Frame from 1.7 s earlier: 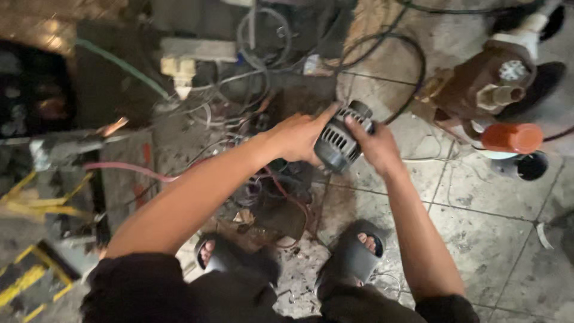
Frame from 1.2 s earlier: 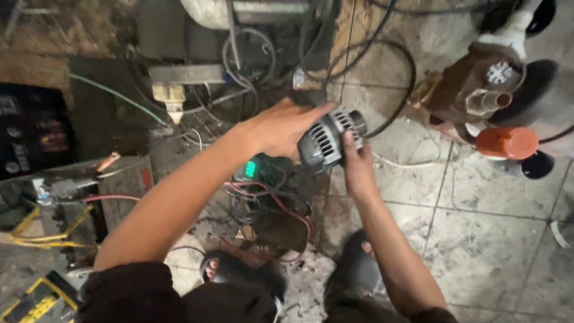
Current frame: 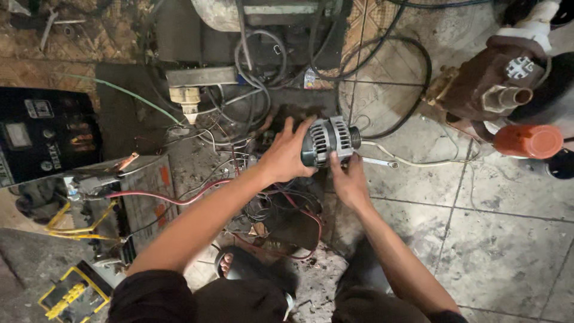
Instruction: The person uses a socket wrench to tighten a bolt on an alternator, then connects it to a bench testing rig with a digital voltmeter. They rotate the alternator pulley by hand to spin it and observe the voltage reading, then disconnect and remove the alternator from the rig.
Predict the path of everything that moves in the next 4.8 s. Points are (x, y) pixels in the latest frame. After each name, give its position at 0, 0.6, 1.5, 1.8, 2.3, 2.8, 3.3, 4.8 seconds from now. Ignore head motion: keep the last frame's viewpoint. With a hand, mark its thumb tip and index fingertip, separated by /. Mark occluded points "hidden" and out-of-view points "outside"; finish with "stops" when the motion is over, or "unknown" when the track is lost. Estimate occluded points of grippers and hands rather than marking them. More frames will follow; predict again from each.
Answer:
silver alternator: (328, 142) (307, 142) (317, 130) (318, 138) (320, 145) (312, 107) (324, 96) (314, 123)
left hand: (314, 173)/(313, 116) (289, 167)/(296, 120) (289, 155)/(290, 103) (289, 163)/(291, 105) (302, 144)/(291, 124) (293, 92)/(289, 86) (317, 121)/(289, 70) (258, 138)/(260, 123)
right hand: (334, 154)/(343, 151) (335, 157)/(341, 150) (335, 152)/(335, 123) (337, 152)/(334, 128) (335, 170)/(335, 143) (329, 165)/(344, 102) (327, 133)/(351, 85) (329, 153)/(346, 112)

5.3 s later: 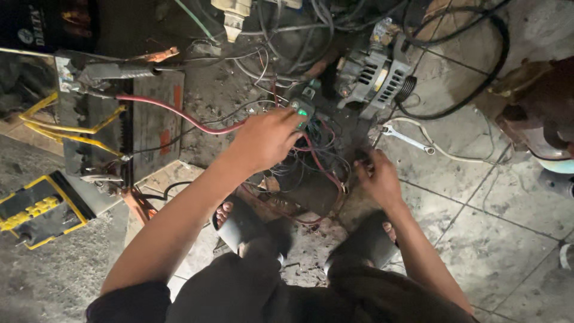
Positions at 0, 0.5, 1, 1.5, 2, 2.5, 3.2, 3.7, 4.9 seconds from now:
alligator clamp with black lead: (367, 164) (359, 178) (383, 159) (361, 146) (354, 126) (358, 126) (364, 134) (353, 132) (339, 120)
left hand: (299, 135)/(305, 116) (313, 156)/(322, 135) (315, 156)/(333, 141) (326, 165)/(332, 153) (325, 160)/(336, 143) (319, 157)/(330, 143) (319, 154)/(329, 143) (315, 147)/(326, 136) (298, 153)/(311, 141)
right hand: (357, 162)/(365, 154) (346, 184)/(355, 168) (376, 165)/(382, 151) (375, 135)/(354, 134) (341, 121)/(338, 127) (346, 119)/(346, 131) (375, 120)/(358, 124) (360, 134)/(338, 134) (346, 120)/(327, 118)

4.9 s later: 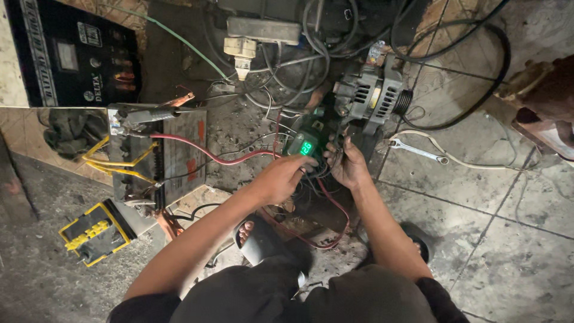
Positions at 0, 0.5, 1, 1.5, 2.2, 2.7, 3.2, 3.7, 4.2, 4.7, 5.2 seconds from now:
alligator clamp with red lead: (316, 99) (316, 99) (316, 99) (318, 95) (310, 99) (326, 99) stops
left hand: (302, 173)/(314, 162) (302, 173)/(313, 162) (301, 180)/(315, 159) (304, 121)/(322, 98) (299, 111)/(296, 111) (316, 109)/(307, 92) (315, 120)/(317, 107) (322, 124)/(323, 109) stops
right hand: (350, 140)/(333, 139) (348, 139)/(333, 139) (347, 141)/(331, 141) (344, 139)/(331, 138) (369, 143)/(358, 142) (400, 191)/(399, 184) (376, 220)/(380, 211) stops

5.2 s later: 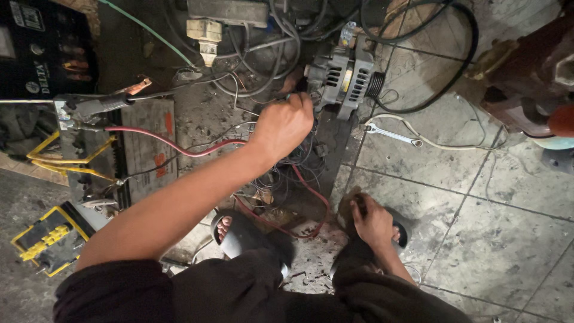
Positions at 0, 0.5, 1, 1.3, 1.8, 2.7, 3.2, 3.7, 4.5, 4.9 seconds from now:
green wired connector plug: hidden hidden hidden hidden hidden hidden hidden hidden (276, 50) (281, 73)
left hand: (297, 114)/(297, 97) (293, 113)/(291, 96) (293, 117)/(295, 97) (295, 116)/(296, 96) (295, 116)/(297, 96) (293, 116)/(294, 95) (298, 115)/(297, 96) (305, 113)/(301, 100) (271, 49)/(257, 52) (285, 85)/(278, 83)

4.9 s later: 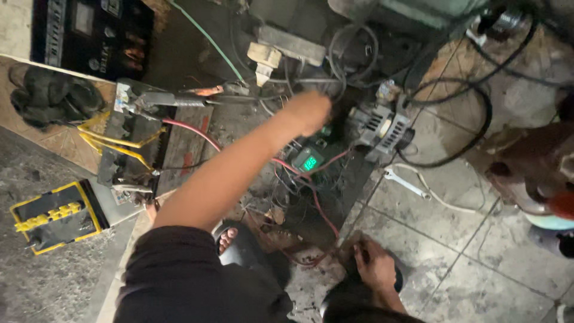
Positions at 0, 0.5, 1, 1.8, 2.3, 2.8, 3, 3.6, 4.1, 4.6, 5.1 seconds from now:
silver alternator: (381, 127) (381, 127) (381, 127) (378, 126) (368, 119) (370, 119) (369, 119) (367, 119) (363, 119) (371, 119) (369, 121)
green wired connector plug: (325, 106) (330, 116) (327, 112) (329, 115) (338, 107) (345, 109) (346, 109) (348, 111) stops
left hand: (325, 117)/(318, 113) (329, 126)/(327, 117) (324, 123)/(330, 107) (328, 120)/(336, 104) (334, 115)/(341, 98) (335, 114)/(346, 100) (335, 111)/(347, 99) (337, 115)/(349, 105) (335, 115)/(351, 104) (345, 114)/(349, 101) (347, 116)/(352, 105)
right hand: (357, 247)/(361, 241) (356, 245)/(363, 240) (357, 244)/(363, 241) (385, 153)/(409, 116) (365, 143)/(378, 88) (366, 143)/(379, 86) (363, 142)/(376, 86) (360, 145)/(376, 89) (360, 145)/(376, 93) (366, 149)/(393, 97) (369, 148)/(387, 102)

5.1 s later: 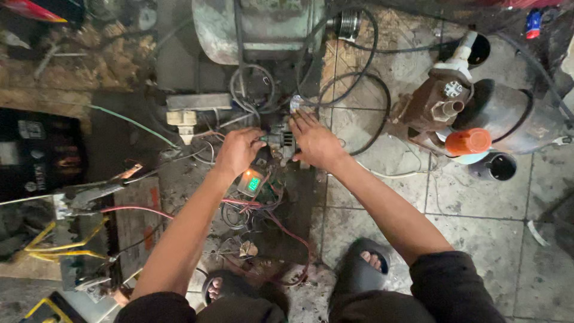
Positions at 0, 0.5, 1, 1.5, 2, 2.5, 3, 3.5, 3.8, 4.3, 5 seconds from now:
silver alternator: (284, 140) (300, 138) (300, 138) (300, 138) (300, 138) (300, 138) (300, 138) (300, 138) (300, 138) (300, 138) (303, 131)
short black drive belt: (353, 113) (353, 113) (353, 113) (354, 129) (379, 113) (378, 59) (359, 53) (354, 62) (350, 68) (338, 90) (336, 88)
long black drive belt: (337, 57) (340, 56) (391, 43) (403, 50) stops
left hand: (262, 144)/(262, 133) (251, 158)/(249, 146) (184, 228)/(178, 211) (219, 211)/(219, 192) (217, 208)/(214, 189) (213, 218)/(213, 200) (209, 223)/(209, 204) (208, 219)/(210, 202) (220, 213)/(220, 196) (277, 163)/(277, 139) (295, 148)/(309, 107)
right hand: (296, 162)/(292, 119) (296, 106)/(305, 90) (408, 47)/(421, 41) (342, 177)/(348, 164) (394, 127)/(397, 132) (417, 24)/(405, 39) (397, 15)/(390, 31) (383, 41)/(373, 53) (367, 58)/(359, 72) (324, 146)/(334, 134) (323, 140)/(334, 135)

